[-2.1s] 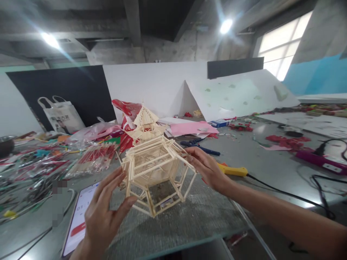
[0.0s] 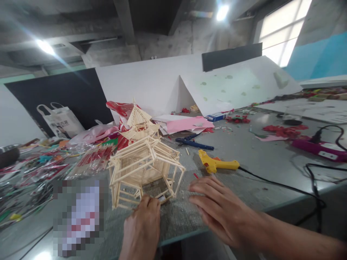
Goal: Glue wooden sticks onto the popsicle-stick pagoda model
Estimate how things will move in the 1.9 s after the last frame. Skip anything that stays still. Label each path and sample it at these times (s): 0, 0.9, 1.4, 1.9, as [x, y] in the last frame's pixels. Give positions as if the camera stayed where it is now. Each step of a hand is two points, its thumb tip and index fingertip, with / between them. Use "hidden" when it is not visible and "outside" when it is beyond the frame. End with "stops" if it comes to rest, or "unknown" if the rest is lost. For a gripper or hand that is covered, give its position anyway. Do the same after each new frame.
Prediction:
right hand: [205, 210]/[189, 204] [221, 180]/[207, 173] unknown

